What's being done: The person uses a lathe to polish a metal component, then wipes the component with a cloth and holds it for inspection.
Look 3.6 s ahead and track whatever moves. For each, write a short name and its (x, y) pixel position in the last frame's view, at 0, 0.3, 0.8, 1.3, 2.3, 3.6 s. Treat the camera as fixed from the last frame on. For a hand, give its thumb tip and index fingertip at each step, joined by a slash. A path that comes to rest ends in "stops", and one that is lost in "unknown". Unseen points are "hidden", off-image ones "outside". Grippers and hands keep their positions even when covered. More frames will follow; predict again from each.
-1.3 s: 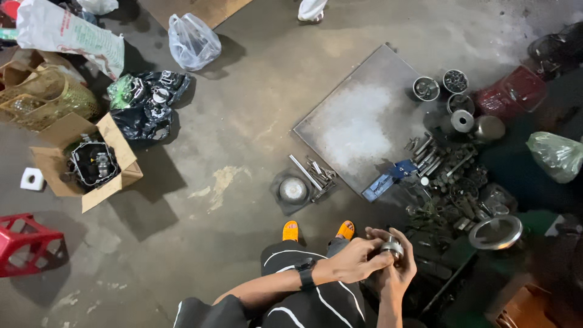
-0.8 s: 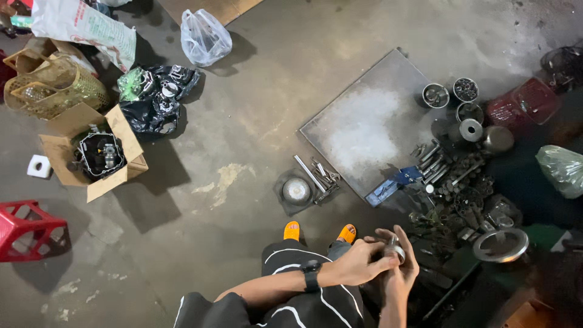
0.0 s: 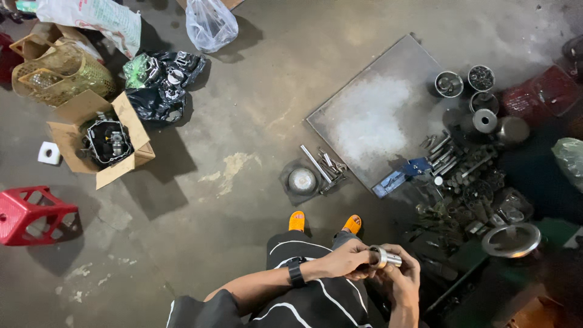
steel outer ring: (378, 257) (356, 233) (358, 221) (355, 222) (365, 213) (389, 232)
shiny cylindrical steel pin: (393, 260) (394, 257) (392, 256) (405, 259) (385, 248) (400, 246)
needle roller bearing cage: hidden hidden (369, 234) (366, 235) (377, 241) (394, 239)
left hand: (382, 257)/(369, 274) (358, 244)/(359, 257) (368, 240)/(373, 231) (366, 241)/(368, 228) (363, 209)/(371, 207) (383, 234)/(394, 220)
right hand: (387, 263)/(379, 250) (388, 261)/(385, 248) (384, 262)/(393, 247) (398, 263)/(404, 255) (375, 249)/(384, 239) (393, 244)/(398, 235)

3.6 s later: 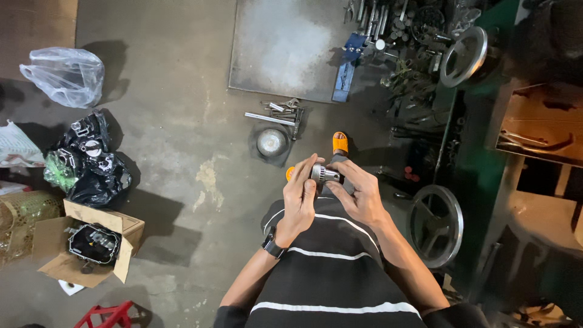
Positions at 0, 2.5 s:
steel outer ring: (316, 173) (330, 171)
left hand: (310, 181)/(315, 156) (322, 173)/(328, 181)

